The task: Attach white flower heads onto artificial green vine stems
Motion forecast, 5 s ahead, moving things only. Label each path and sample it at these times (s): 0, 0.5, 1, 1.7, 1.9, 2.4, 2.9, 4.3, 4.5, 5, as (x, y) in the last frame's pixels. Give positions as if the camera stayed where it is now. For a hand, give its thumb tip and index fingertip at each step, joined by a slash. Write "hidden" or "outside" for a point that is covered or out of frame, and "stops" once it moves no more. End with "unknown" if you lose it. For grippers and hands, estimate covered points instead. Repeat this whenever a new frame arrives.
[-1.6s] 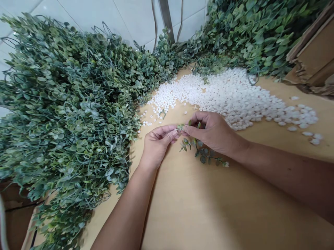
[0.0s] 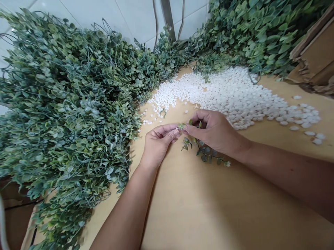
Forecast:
green artificial vine sprig: (202, 147) (202, 148) (199, 148) (200, 141) (200, 141) (191, 142) stops
small white flower head: (177, 129) (177, 129) (179, 129) (187, 118) (186, 114) (182, 130) (182, 127) (186, 126) stops
small white flower head: hidden hidden hidden hidden hidden hidden (156, 138) (174, 131) stops
left hand: (183, 130)/(179, 127) (182, 130)/(178, 127) (184, 128)/(179, 127) (184, 128)/(180, 126) (188, 143)/(187, 138) (178, 135)/(180, 135) (150, 136)/(153, 135) (179, 133)/(175, 129) (180, 133)/(177, 129) (182, 133)/(177, 129)
right hand: (183, 128)/(190, 130) (184, 130)/(188, 131) (186, 131)/(187, 136) (186, 122)/(189, 125) (186, 117)/(192, 120) (183, 137)/(184, 138) (180, 133)/(182, 138) (182, 131)/(182, 134) (183, 130)/(184, 135) (184, 130)/(187, 135)

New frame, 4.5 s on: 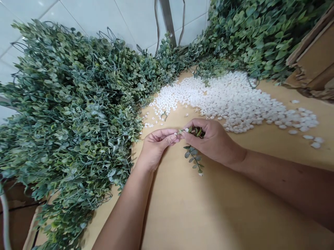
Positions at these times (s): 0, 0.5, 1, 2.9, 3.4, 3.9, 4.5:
green artificial vine sprig: hidden hidden hidden hidden hidden (108, 118) (186, 141)
left hand: (181, 136)/(177, 132) (182, 136)/(178, 132) (182, 136)/(178, 131) (185, 139)/(188, 137) unknown
right hand: (183, 134)/(185, 138) (185, 133)/(188, 138) (184, 133)/(187, 137) (152, 150)/(150, 143) (119, 159)/(123, 158) (92, 102)/(99, 114) (175, 133)/(185, 140)

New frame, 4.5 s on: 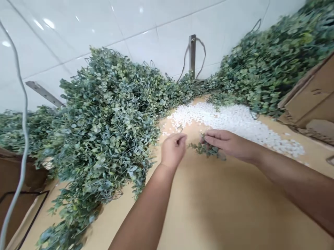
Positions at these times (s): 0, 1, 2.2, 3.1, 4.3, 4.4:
green artificial vine sprig: (207, 148) (203, 154) stops
left hand: (184, 138)/(188, 138) (198, 140)/(193, 137) (200, 141)/(195, 141) stops
right hand: (200, 140)/(204, 148) (199, 144)/(198, 150) (199, 145)/(201, 149) stops

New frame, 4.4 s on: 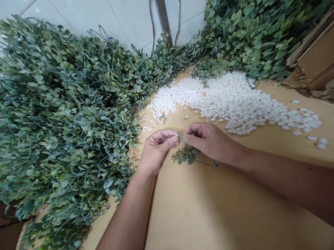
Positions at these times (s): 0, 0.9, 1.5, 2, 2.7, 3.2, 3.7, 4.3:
green artificial vine sprig: (188, 153) (189, 156) (189, 155) (189, 155) (193, 149) (184, 141) (181, 139) (192, 141)
small white flower head: (178, 138) (179, 141) (180, 140) (182, 139) (189, 115) (203, 138) (218, 163) (219, 164)
left hand: (182, 138)/(178, 136) (187, 143)/(179, 140) (185, 140)/(178, 137) (188, 140)/(180, 138) (195, 158)/(193, 159) (182, 139)/(177, 137) (152, 131)/(154, 130) (152, 129)/(153, 130)
right hand: (183, 138)/(188, 144) (183, 142)/(187, 147) (182, 140)/(185, 144) (184, 140)/(187, 145) (192, 117)/(193, 117) (184, 140)/(184, 139) (180, 137)/(184, 143) (184, 133)/(185, 138)

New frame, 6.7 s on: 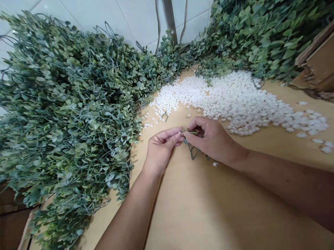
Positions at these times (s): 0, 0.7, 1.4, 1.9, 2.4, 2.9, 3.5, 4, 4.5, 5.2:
green artificial vine sprig: (193, 144) (194, 148) (181, 142) (184, 154) (186, 148) (196, 142) (197, 149) (201, 143) (200, 147) (202, 148)
small white flower head: (215, 164) (216, 166) (198, 161) (203, 157) (199, 155) (207, 144) (210, 155) (208, 148) (205, 151) (205, 152)
small white flower head: (180, 133) (182, 135) (184, 148) hidden hidden hidden hidden hidden hidden hidden
small white flower head: hidden hidden hidden hidden hidden hidden (156, 124) (177, 132) stops
left hand: (185, 134)/(181, 130) (189, 135)/(186, 132) (174, 129)/(173, 123) (185, 137)/(179, 131) (177, 133)/(176, 131) (165, 129)/(168, 125) (155, 126)/(159, 126) (182, 134)/(180, 131) stops
right hand: (185, 134)/(191, 137) (185, 137)/(188, 138) (184, 149)/(183, 150) (177, 143)/(192, 142) (178, 134)/(180, 136) (184, 129)/(188, 131) (182, 141)/(187, 145) (180, 133)/(187, 140) (179, 135)/(188, 139) (184, 134)/(191, 139)

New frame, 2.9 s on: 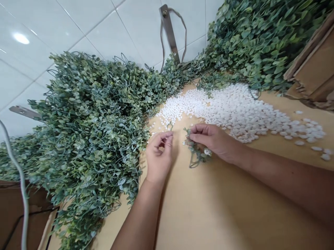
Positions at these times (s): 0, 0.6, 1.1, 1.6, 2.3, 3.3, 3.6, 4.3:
green artificial vine sprig: (197, 149) (198, 156) (201, 151) (201, 154) stops
small white flower head: (207, 151) (209, 162) (208, 155) (205, 157) stops
small white flower head: hidden (162, 134) (181, 141) stops
left hand: (170, 138)/(173, 135) (161, 135)/(164, 135) (185, 142)/(183, 140) stops
right hand: (186, 138)/(190, 140) (185, 149)/(189, 152) (182, 142)/(189, 147) (182, 143)/(191, 147) (187, 143)/(193, 147) stops

